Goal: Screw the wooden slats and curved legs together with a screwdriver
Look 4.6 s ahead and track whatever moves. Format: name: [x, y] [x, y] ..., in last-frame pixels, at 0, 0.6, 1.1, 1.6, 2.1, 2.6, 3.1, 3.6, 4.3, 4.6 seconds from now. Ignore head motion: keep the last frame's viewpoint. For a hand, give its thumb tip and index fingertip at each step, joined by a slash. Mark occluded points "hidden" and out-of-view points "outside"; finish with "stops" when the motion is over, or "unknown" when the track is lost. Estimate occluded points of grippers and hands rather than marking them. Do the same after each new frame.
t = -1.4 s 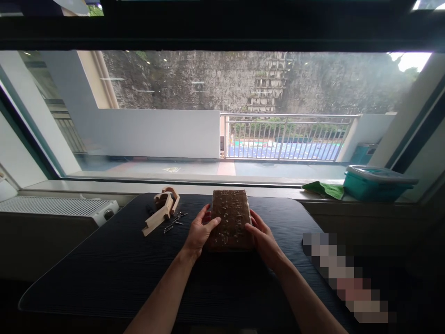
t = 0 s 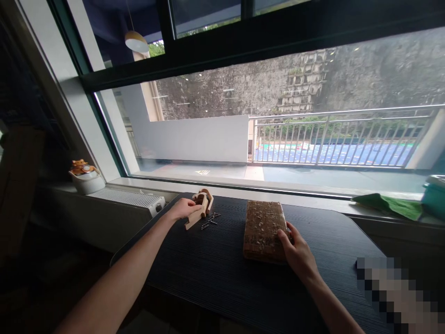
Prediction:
taped brown cardboard block: [265, 231] [258, 238] [257, 236] [258, 236] [257, 235] [257, 239] [257, 237] [254, 230] [253, 230] [254, 226]
left hand: [200, 206]/[196, 210] [244, 232]/[241, 218] [244, 231]/[240, 218] [244, 230]/[241, 217] [243, 231]/[240, 217] [243, 234]/[239, 219] [240, 219]/[239, 211] [242, 210]/[243, 207] [243, 213]/[242, 207] [244, 215]/[242, 205]
right hand: [280, 229]/[283, 222] [275, 242]/[274, 230] [274, 243]/[274, 229] [274, 243]/[274, 230] [273, 244]/[274, 230] [273, 246]/[273, 232] [270, 264]/[270, 236] [267, 256]/[265, 229] [264, 256]/[263, 230] [271, 248]/[265, 229]

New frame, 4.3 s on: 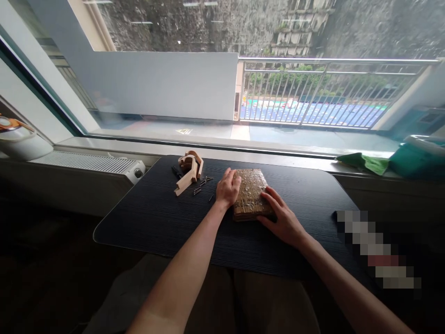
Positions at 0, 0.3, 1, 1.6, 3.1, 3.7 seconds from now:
taped brown cardboard block: [250, 193] [251, 190] [252, 180] [253, 181] [252, 185] [250, 199]
left hand: [239, 176]/[238, 171] [240, 179]/[237, 169] [242, 176]/[237, 163] [242, 176]/[239, 161] [240, 178]/[238, 164] [235, 176]/[237, 169]
right hand: [262, 216]/[261, 193] [268, 209]/[263, 192] [267, 206]/[264, 186] [269, 206]/[264, 186] [269, 209]/[265, 186] [263, 227]/[262, 205]

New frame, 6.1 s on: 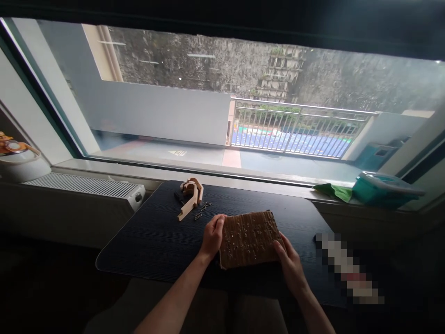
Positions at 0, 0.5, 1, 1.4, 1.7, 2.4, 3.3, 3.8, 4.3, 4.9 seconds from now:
taped brown cardboard block: [250, 239] [270, 233] [262, 241] [259, 244] [251, 237] [248, 231] [260, 256] [254, 257] [253, 259] [254, 261]
curved wooden leg with two holes: [191, 202] [191, 202] [191, 202] [191, 202] [191, 202] [191, 195] [245, 221] [275, 233] [277, 229] [250, 218]
left hand: [223, 217]/[228, 219] [258, 229]/[255, 228] [251, 233]/[244, 227] [246, 234]/[247, 229] [204, 217]/[205, 216] [192, 198]/[193, 200] [256, 228]/[257, 219] [241, 256]/[225, 227] [238, 244]/[227, 218] [234, 219]/[231, 208]
right hand: [275, 241]/[274, 231] [284, 216]/[280, 211] [274, 226]/[265, 219] [271, 228]/[264, 220] [260, 219]/[255, 220] [257, 215]/[256, 218] [261, 226]/[253, 214] [278, 230]/[276, 227] [276, 227]/[274, 224] [266, 211]/[263, 211]

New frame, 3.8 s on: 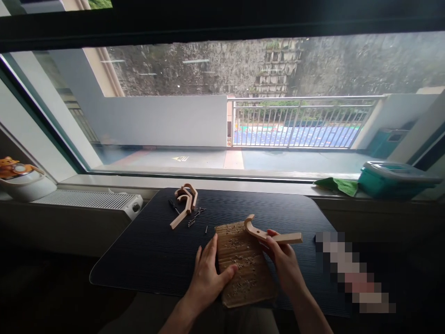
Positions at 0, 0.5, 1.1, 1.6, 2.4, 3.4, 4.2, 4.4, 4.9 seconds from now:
curved wooden leg with two holes: [268, 237] [268, 232] [238, 223] [237, 231] [238, 234] stops
black screwdriver: [174, 207] [174, 207] [174, 207] [174, 207] [174, 207] [174, 207] [173, 212] [157, 197] [237, 210]
left hand: [230, 263]/[216, 233] [225, 251]/[215, 224] [219, 225]/[217, 214] [218, 235]/[217, 225] [218, 238]/[218, 230] [220, 239]/[220, 228] [176, 208]/[169, 208] [167, 200]/[161, 206] [236, 217]/[239, 214]
right hand: [268, 234]/[268, 230] [265, 231]/[265, 227] [252, 215]/[251, 215] [249, 223]/[250, 224] [251, 227]/[249, 227] [251, 226]/[252, 225] [270, 217]/[267, 213] [269, 213]/[266, 209] [245, 201]/[240, 198]

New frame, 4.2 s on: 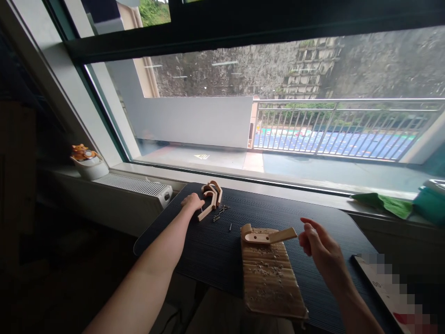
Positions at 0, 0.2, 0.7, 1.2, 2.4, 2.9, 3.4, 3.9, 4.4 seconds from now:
taped brown cardboard block: [270, 273] [270, 273] [270, 273] [270, 273] [270, 273] [270, 273] [270, 271] [263, 227] [236, 246]
curved wooden leg with two holes: [265, 238] [265, 238] [265, 238] [267, 238] [262, 229] [263, 230] [281, 227] [303, 213] [287, 222]
black screwdriver: [200, 206] [190, 190] [274, 214] [323, 218] [291, 217] [294, 219] [314, 232] [338, 234] [323, 242]
left hand: [204, 202]/[197, 202] [198, 193]/[193, 198] [271, 220]/[272, 217] [251, 240]/[253, 223] [246, 228]/[247, 227] [247, 227]/[248, 227] [236, 258]/[261, 250] [245, 237]/[251, 224] [218, 238]/[223, 245]
right hand: [306, 225]/[299, 221] [308, 221]/[301, 216] [283, 204]/[275, 201] [312, 209]/[309, 211] [279, 220]/[280, 225] [280, 222]/[280, 227] [299, 227]/[296, 233] [319, 222]/[313, 224] [307, 232]/[301, 233]

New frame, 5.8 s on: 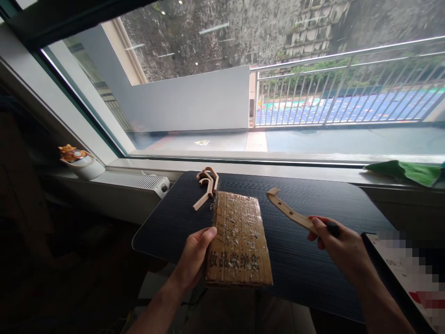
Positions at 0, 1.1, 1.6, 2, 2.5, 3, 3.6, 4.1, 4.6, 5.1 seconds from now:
taped brown cardboard block: [238, 238] [266, 252] [269, 220] [268, 252] [264, 254] stops
curved wooden leg with two holes: [290, 212] [293, 208] [314, 193] [307, 204] [279, 212] [253, 213] [255, 218] [255, 216] [257, 222] [257, 221]
black screwdriver: [332, 230] [351, 223] [375, 226] [367, 233] [329, 216] [287, 197] [290, 207] [291, 204] [292, 214] [290, 209]
left hand: [218, 228]/[225, 236] [246, 236]/[251, 229] [242, 237]/[245, 221] [235, 253]/[245, 256] [240, 220]/[239, 201] [239, 219]/[239, 208] [239, 224]/[240, 213] [237, 216]/[239, 207] [238, 224]/[240, 216] [238, 225]/[240, 217]
right hand: [313, 219]/[309, 219] [327, 210]/[317, 213] [350, 203]/[340, 206] [341, 212]/[334, 215] [305, 206]/[301, 211] [272, 198]/[271, 201] [275, 208]/[275, 212] [276, 202]/[278, 208] [276, 212]/[277, 217] [273, 209]/[278, 212]

